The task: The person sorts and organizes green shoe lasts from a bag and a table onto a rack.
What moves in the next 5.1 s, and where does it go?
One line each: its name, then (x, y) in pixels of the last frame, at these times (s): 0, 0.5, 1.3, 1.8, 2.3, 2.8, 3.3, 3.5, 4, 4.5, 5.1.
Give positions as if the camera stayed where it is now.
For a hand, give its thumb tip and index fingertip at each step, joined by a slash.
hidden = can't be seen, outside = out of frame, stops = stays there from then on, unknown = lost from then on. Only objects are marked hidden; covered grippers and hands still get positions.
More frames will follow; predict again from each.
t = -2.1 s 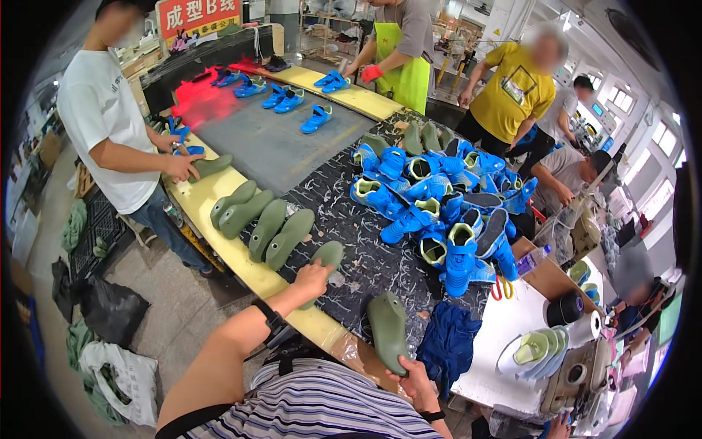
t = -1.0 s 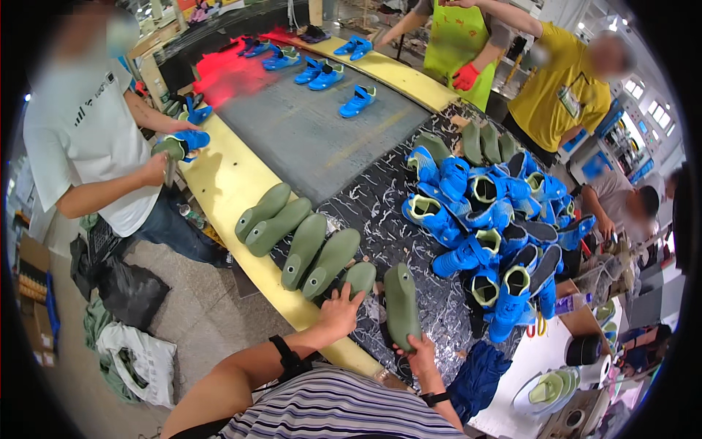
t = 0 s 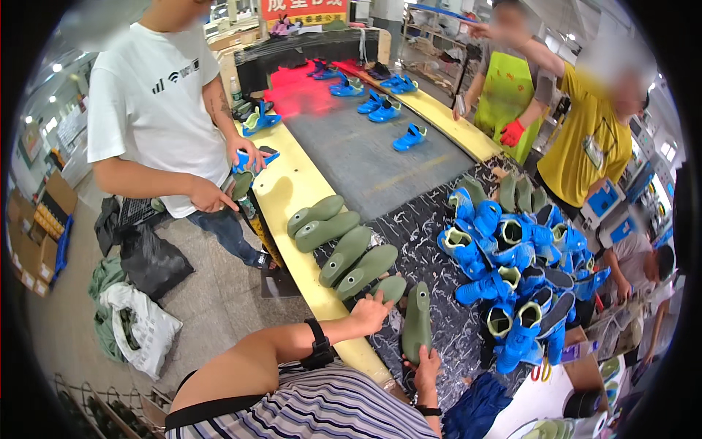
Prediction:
green shoe last: (384, 295) (383, 288) (382, 288) (377, 280) (362, 266) (356, 269) stops
green shoe last: (417, 323) (470, 277) (484, 177) (484, 177) hidden hidden hidden hidden hidden hidden hidden
left hand: (376, 322)/(388, 302) (372, 313)/(385, 294) (371, 316)/(382, 296) (365, 304)/(378, 284) (349, 277)/(363, 260) (387, 363)/(408, 367) outside outside unknown
right hand: (424, 343)/(420, 344) (474, 315)/(462, 309) (474, 217)/(468, 218) (409, 380)/(405, 380) (402, 417)/(396, 418) (315, 438)/(312, 435) unknown

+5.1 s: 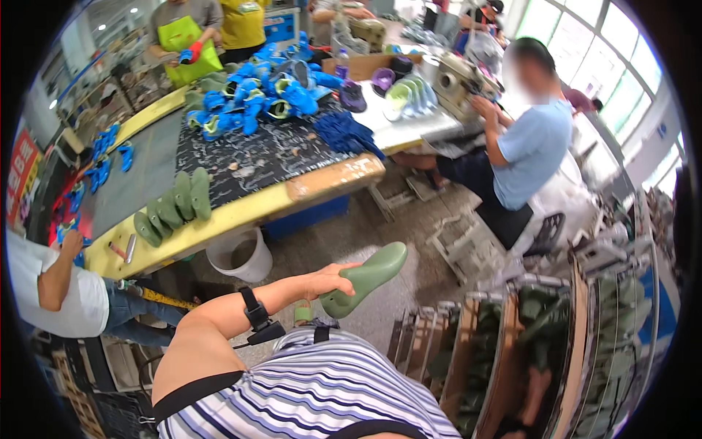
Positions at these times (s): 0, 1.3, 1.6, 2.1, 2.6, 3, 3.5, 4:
green shoe last: (365, 279) (231, 175) (226, 180) (226, 181) (225, 185) (224, 188) (225, 181) (225, 181)
green shoe last: (540, 349) (250, 108) (225, 79) (206, 68) hidden hidden hidden hidden
green shoe last: hidden hidden hidden hidden hidden (535, 332) (539, 338) (513, 404)
left hand: (352, 293)/(366, 268) (240, 191)/(227, 185) (238, 196)/(222, 189) (239, 196)/(223, 187) (224, 191)/(220, 177) (235, 176)/(231, 163) (348, 297)/(360, 284) (441, 362)/(486, 340)
right hand: (533, 369)/(538, 366) (275, 116)/(272, 126) (236, 82)/(232, 89) (238, 114)/(236, 120) (301, 199)/(299, 205) (408, 324)/(405, 322) (533, 340)/(530, 349) (513, 429)/(501, 422)

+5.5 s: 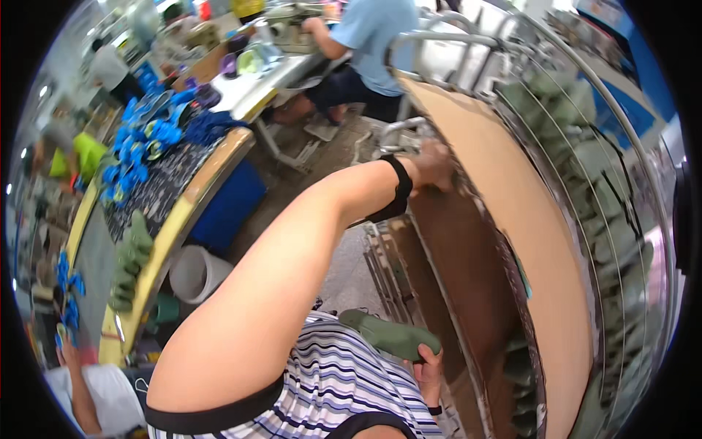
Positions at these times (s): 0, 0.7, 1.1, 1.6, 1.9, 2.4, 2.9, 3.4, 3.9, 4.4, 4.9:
green shoe last: (392, 335) (271, 268) (185, 222) (162, 179) (168, 180) (174, 181) (172, 181) (168, 182) (168, 183) (111, 185) (85, 180)
green shoe last: hidden (205, 218) (158, 234) (143, 219) stops
left hand: (434, 194)/(444, 172) (189, 223)/(204, 209) (148, 236)/(156, 233) (157, 218)/(143, 224) (155, 228)/(144, 228) (155, 225)/(145, 226) (155, 224)/(148, 223) (153, 224)/(146, 222) (153, 223)/(145, 222) stops
right hand: (423, 345)/(418, 335) (309, 257)/(312, 257) (207, 198)/(216, 205) (183, 167)/(186, 173) (182, 156)/(185, 169) (185, 157)/(189, 167) (184, 158)/(188, 167) (181, 161)/(186, 168) (180, 163)/(187, 170) (124, 162)/(127, 172) (94, 166)/(95, 172)

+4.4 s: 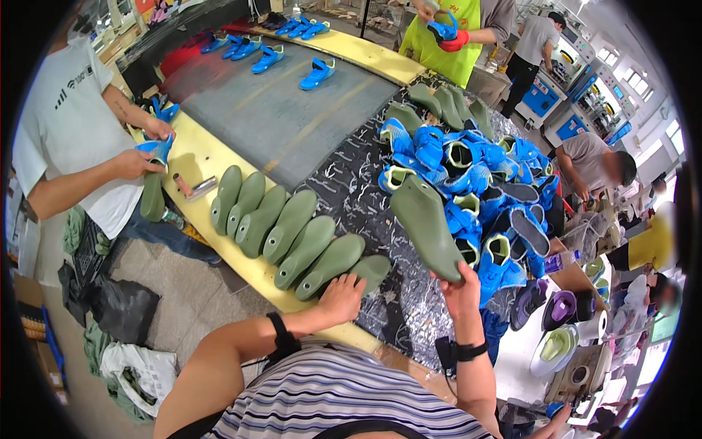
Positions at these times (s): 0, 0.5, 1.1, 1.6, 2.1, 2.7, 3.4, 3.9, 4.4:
green shoe last: (427, 227) (441, 104) (441, 104) hidden hidden hidden hidden hidden hidden
green shoe last: (365, 275) (365, 277) (368, 276) (367, 276) (357, 271) (347, 265) (341, 273) stops
blue sneaker with green lining: (491, 269) (491, 269) (491, 269) (491, 269) (491, 269) (491, 269) (490, 276) (509, 202) (509, 197)
left hand: (357, 303)/(361, 281) (358, 305)/(364, 281) (358, 300)/(363, 279) (358, 300)/(363, 279) (350, 295)/(352, 271) (343, 289)/(345, 266) (368, 322)/(380, 298) (370, 327)/(381, 303) (369, 320)/(382, 298)
right hand: (463, 260)/(446, 254) (463, 128)/(453, 128) (404, 338)/(403, 345) (406, 325)/(404, 338) (402, 326)/(397, 338) (407, 340)/(405, 343) (456, 298)/(478, 303) (479, 216)/(486, 227) (468, 257)/(467, 256)

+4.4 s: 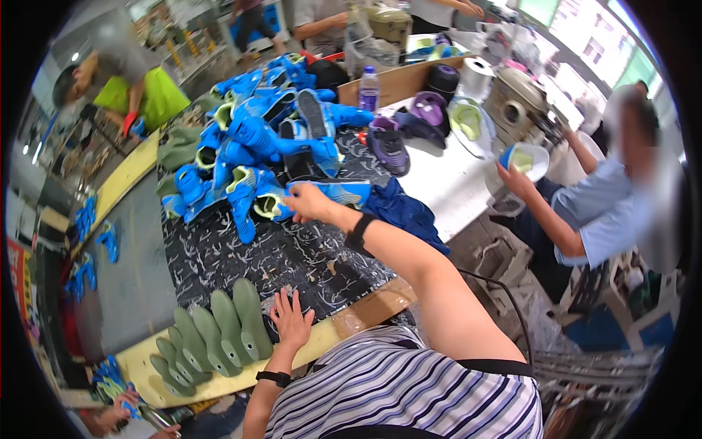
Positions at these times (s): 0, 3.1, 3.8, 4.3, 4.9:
right hand: (285, 200)/(290, 196) outside outside unknown

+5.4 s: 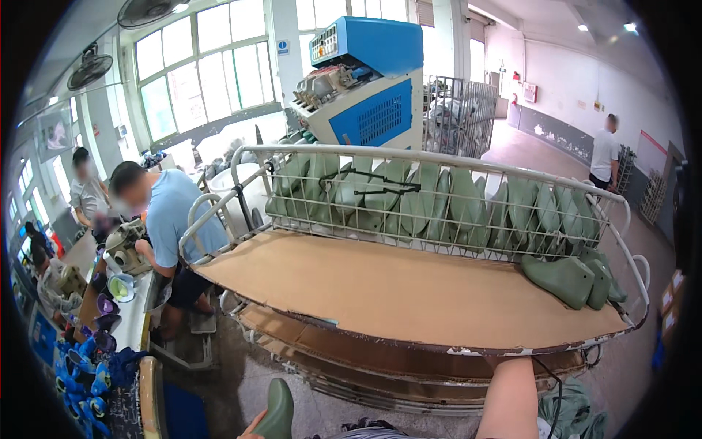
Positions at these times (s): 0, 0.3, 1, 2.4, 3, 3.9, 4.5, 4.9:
green shoe last: (275, 410) (280, 423) outside outside outside stops
green shoe last: hidden hidden outside (149, 423) (147, 422) hidden hidden hidden
left hand: (263, 421)/(274, 393) outside/(274, 418) outside outside outside stops
right hand: (473, 287)/(472, 274) (484, 332)/(484, 319) outside/(265, 436) (143, 418)/(148, 418) (142, 417)/(147, 416) unknown

